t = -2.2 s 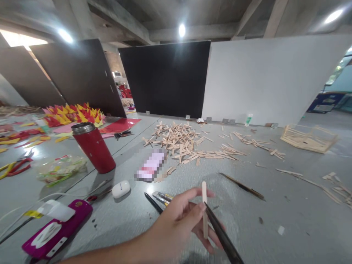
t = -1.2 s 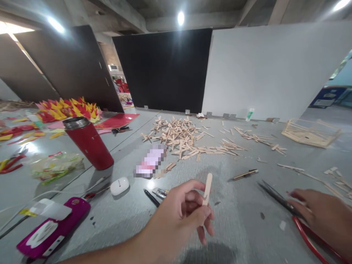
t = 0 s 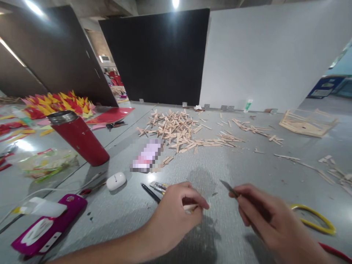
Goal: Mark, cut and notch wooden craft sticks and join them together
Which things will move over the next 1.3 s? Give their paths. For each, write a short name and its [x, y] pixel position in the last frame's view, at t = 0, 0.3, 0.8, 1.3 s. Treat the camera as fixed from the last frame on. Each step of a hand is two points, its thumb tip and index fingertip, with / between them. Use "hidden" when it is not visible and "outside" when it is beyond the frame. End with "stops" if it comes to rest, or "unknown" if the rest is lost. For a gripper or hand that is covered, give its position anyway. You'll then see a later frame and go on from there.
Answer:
wooden craft stick: [191, 207] [204, 203] [208, 194] [207, 193]
slim craft knife: [240, 198] [239, 228] [241, 222] [235, 219]
left hand: [201, 211]/[209, 209] [209, 212]/[207, 197] [216, 206]/[210, 213] [210, 199]/[201, 220]
right hand: [236, 196]/[230, 200] [241, 228]/[222, 210] [235, 232]/[225, 209] [229, 230]/[217, 211]

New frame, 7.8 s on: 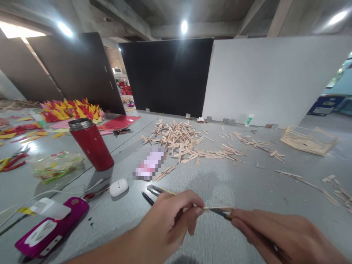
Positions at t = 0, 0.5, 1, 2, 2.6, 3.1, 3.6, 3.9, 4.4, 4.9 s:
wooden craft stick: [212, 208] [210, 204] [204, 195] [199, 193] [205, 198] [210, 205] [211, 205] [211, 205] [208, 201] [208, 205]
slim craft knife: hidden [233, 219] [228, 215] [223, 218] [228, 214] [231, 216] [230, 212] [230, 209] [233, 209] [229, 211]
left hand: [201, 205]/[203, 219] [198, 204]/[205, 215] [199, 202]/[201, 211] [204, 198]/[197, 210] [206, 196]/[201, 211] [205, 202]/[202, 219] [207, 203]/[203, 219] [207, 203]/[203, 219] [205, 196]/[201, 212] [203, 201]/[204, 220]

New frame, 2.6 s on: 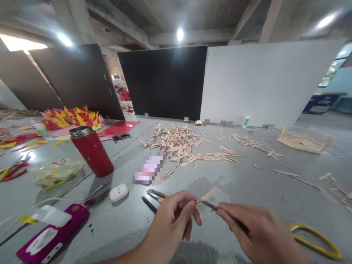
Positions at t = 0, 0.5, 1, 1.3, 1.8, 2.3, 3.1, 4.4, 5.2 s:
wooden craft stick: [202, 199] [207, 206] [208, 206] [208, 206] [205, 202] [205, 207] [205, 213] stops
left hand: [203, 198]/[199, 213] [203, 204]/[201, 220] [204, 205]/[201, 221] [204, 204]/[201, 221] [202, 197]/[199, 213] [201, 203]/[202, 221] [204, 208]/[203, 228] [206, 204]/[203, 220] [200, 207]/[203, 222]
right hand: [219, 210]/[220, 227] [219, 212]/[234, 237] [219, 210]/[228, 228] [218, 210]/[230, 225] [218, 208]/[230, 226] [218, 209]/[212, 194] [216, 215]/[214, 227] [217, 213]/[215, 214] [215, 213]/[212, 212]

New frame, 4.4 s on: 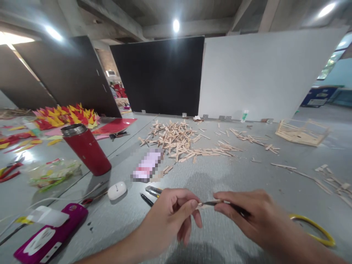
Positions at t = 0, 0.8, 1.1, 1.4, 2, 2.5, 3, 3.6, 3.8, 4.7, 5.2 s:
wooden craft stick: [200, 205] [203, 205] [203, 204] [202, 205] [205, 205] [206, 207] [202, 214] [202, 214] [202, 210] [203, 207] [202, 201]
slim craft knife: [228, 205] [227, 207] [225, 210] [225, 209] [226, 200] [228, 206] [221, 216] [220, 215] [223, 210] [222, 210] [227, 203]
left hand: [204, 199]/[201, 215] [199, 202]/[202, 216] [199, 203]/[200, 217] [205, 197]/[200, 219] [205, 198]/[200, 211] [204, 208]/[203, 219] [197, 218]/[201, 230] [191, 218]/[201, 223] [194, 214]/[201, 212] [185, 220]/[201, 212] [188, 196]/[189, 210]
right hand: [216, 207]/[213, 208] [213, 207]/[210, 206] [211, 209]/[205, 200] [208, 208]/[206, 213] [210, 202]/[216, 217] [211, 208]/[228, 229] [209, 219]/[225, 238] [210, 219]/[223, 233] [210, 213]/[225, 227] [206, 204]/[217, 224] [210, 195]/[220, 217]

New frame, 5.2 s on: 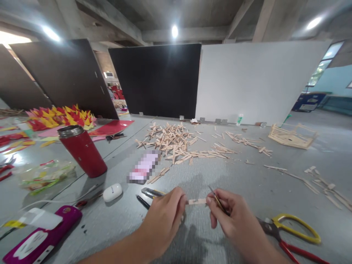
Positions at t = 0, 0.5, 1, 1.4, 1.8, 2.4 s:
wooden craft stick: [196, 202] [198, 205] [199, 204] [200, 207] [201, 207] [197, 205]
slim craft knife: [220, 203] [216, 208] [216, 203] [217, 200] [217, 201] [224, 196]
left hand: [183, 197]/[183, 210] [194, 205]/[198, 222] [187, 204]/[195, 208] [191, 214]/[198, 212] [190, 216]/[195, 213] [183, 205]/[188, 213]
right hand: [204, 196]/[213, 217] [199, 202]/[208, 218] [197, 201]/[209, 217] [199, 200]/[207, 215] [198, 201]/[205, 216] [202, 192]/[208, 207]

